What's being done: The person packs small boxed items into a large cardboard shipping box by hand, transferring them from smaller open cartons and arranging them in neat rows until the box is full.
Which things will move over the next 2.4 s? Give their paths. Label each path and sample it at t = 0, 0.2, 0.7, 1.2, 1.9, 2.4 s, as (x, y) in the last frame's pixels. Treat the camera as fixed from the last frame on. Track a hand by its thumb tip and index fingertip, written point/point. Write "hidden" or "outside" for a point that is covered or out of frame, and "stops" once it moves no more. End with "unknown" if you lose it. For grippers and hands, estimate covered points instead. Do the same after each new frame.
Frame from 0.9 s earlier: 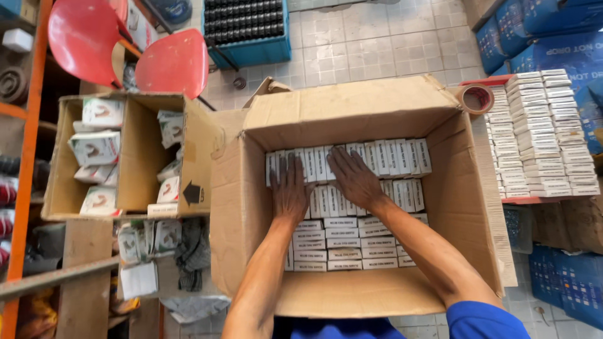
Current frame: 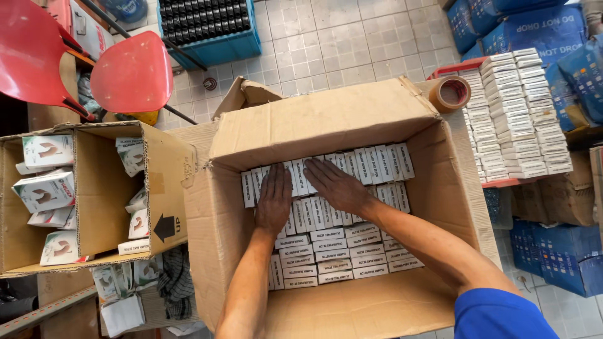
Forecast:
left hand: (298, 190)/(288, 168) (298, 193)/(291, 168) (303, 192)/(305, 175) (318, 197)/(310, 172) (355, 187)/(354, 158) (353, 179)/(357, 158)
right hand: (312, 190)/(301, 170) (314, 194)/(304, 170) (344, 186)/(360, 154) (350, 179)/(368, 150) (360, 167)/(389, 146) (361, 165)/(389, 146)

